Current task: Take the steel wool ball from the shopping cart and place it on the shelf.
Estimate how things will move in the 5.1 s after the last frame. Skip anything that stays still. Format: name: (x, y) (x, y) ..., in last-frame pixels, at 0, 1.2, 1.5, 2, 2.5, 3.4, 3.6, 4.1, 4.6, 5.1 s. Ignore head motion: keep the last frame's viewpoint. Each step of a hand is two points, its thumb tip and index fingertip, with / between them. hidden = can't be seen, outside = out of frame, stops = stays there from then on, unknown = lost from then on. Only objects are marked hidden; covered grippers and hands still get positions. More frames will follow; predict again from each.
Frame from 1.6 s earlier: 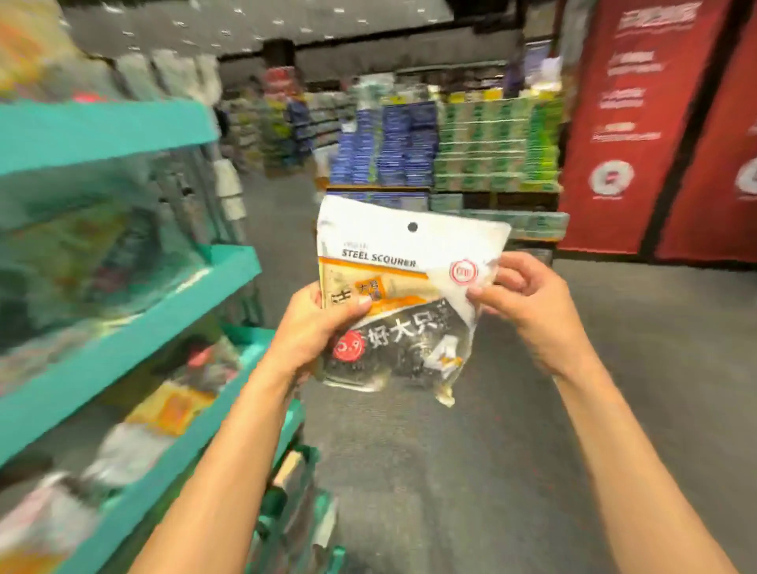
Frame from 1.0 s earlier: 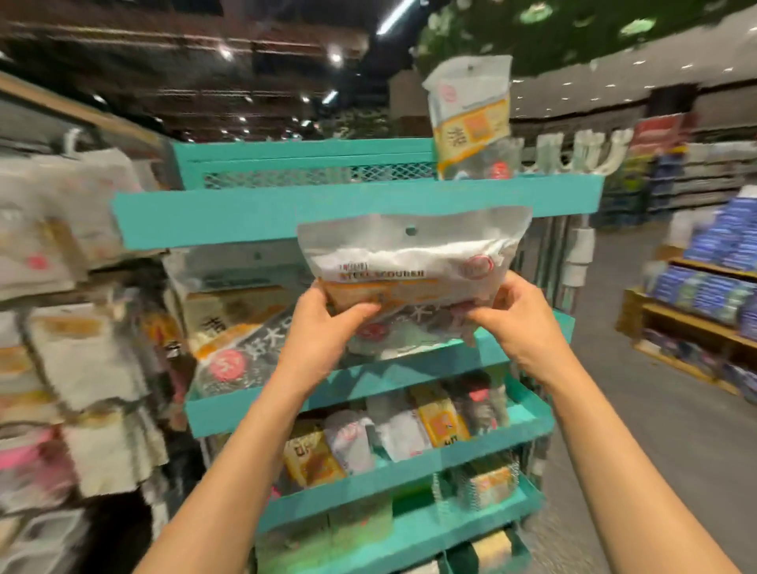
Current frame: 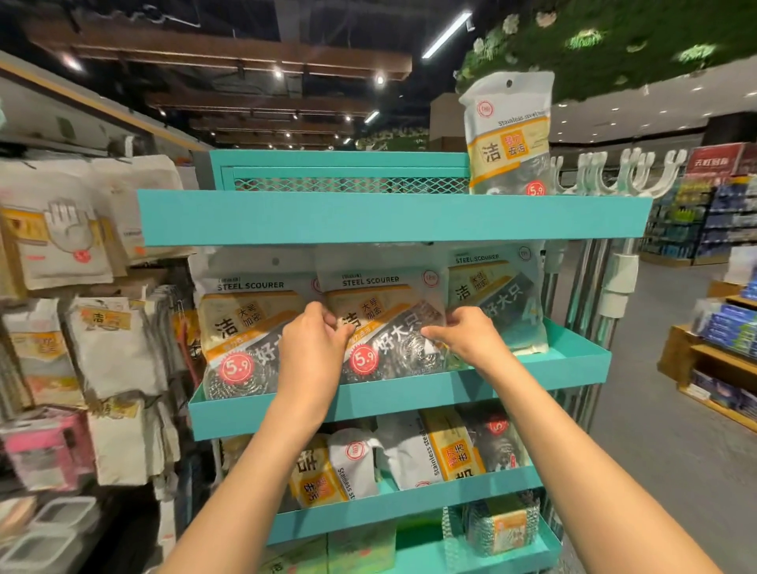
wide steel scourer 4-pack bag: hidden hidden hidden hidden hidden hidden hidden hidden outside (567, 273)

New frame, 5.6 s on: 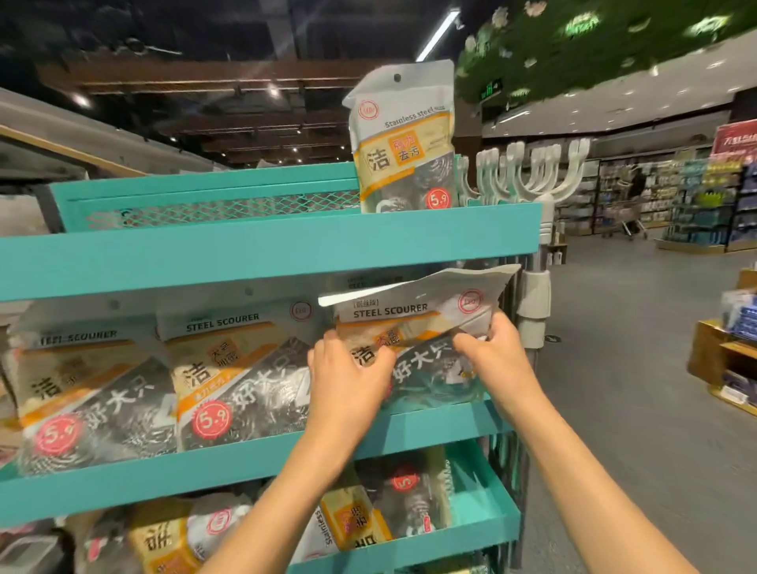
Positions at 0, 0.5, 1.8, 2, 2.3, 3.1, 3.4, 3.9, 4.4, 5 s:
left hand: (381, 348)/(367, 356) (373, 337)/(355, 345) outside unknown
right hand: (453, 338)/(459, 321) (452, 330)/(451, 297) outside unknown

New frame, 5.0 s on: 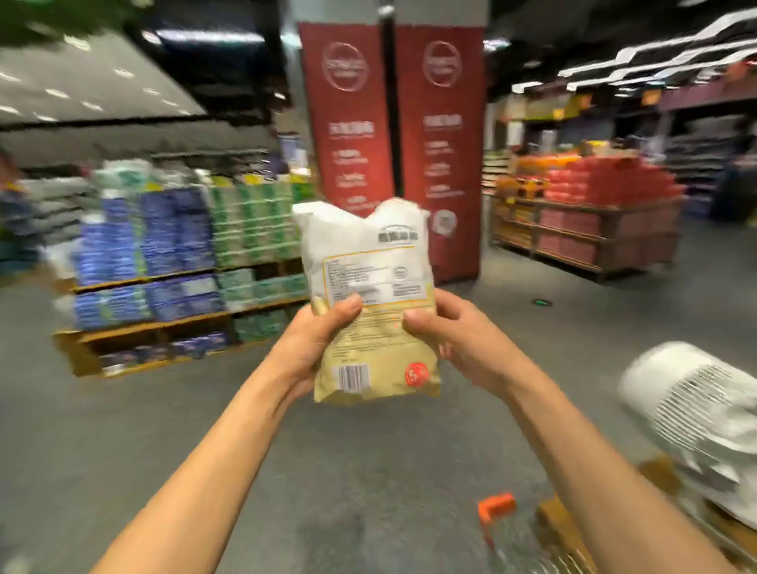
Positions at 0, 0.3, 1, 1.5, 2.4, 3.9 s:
stainless steel wool 6-pack bag: (370, 302) outside hidden hidden hidden hidden
left hand: (377, 306)/(383, 290) outside unknown
right hand: (397, 325)/(387, 304) outside unknown

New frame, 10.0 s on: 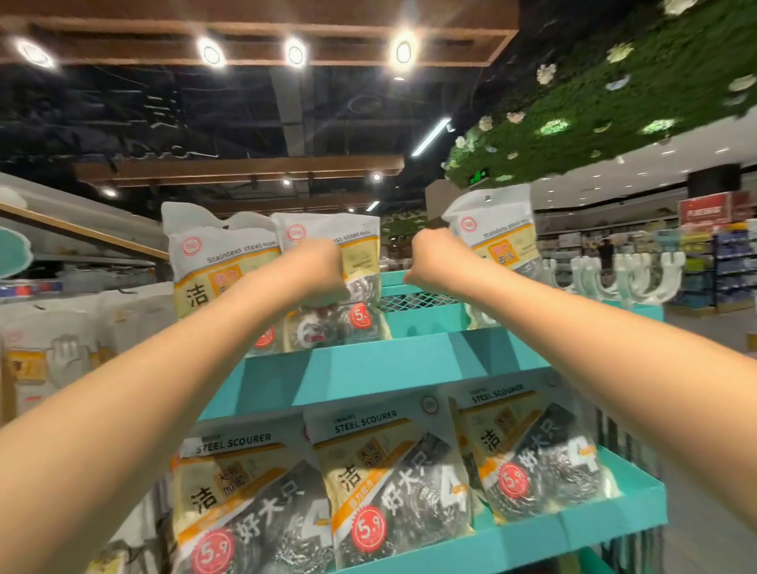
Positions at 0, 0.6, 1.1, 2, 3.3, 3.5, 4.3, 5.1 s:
stainless steel wool 6-pack bag: hidden hidden hidden hidden hidden hidden outside (504, 160)
left hand: (336, 292)/(332, 302) outside unknown

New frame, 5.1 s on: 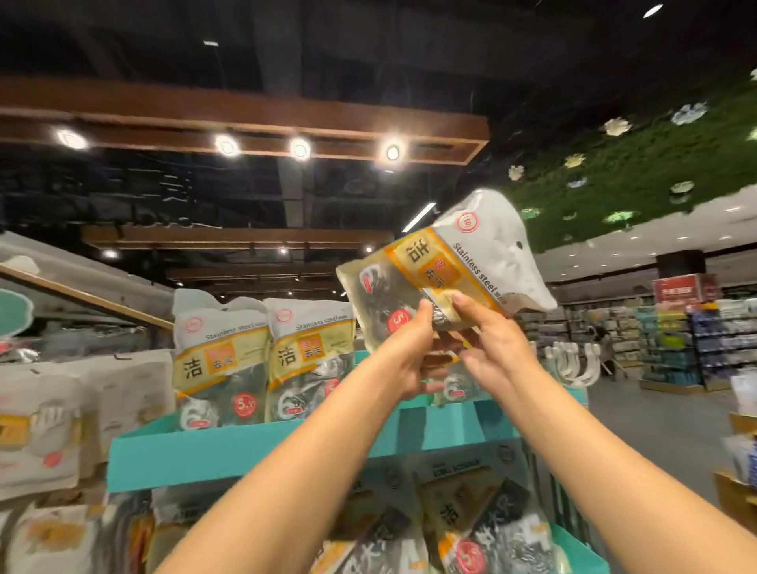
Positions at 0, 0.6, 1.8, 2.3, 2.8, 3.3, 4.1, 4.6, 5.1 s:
stainless steel wool 6-pack bag: (440, 275) (421, 312) (393, 353) (391, 354) (393, 353) (390, 344) (385, 339) hidden hidden
left hand: (427, 297)/(462, 336) (385, 327)/(359, 341) (385, 405)/(369, 408) (384, 407)/(359, 401) (388, 383)/(375, 391) (405, 415)/(402, 416) (462, 367)/(462, 374) unknown
right hand: (446, 300)/(443, 297) (431, 315)/(434, 310) (405, 348)/(413, 345) (400, 344)/(421, 339) (430, 361)/(441, 357) (430, 405)/(427, 405) (517, 361)/(508, 365) unknown

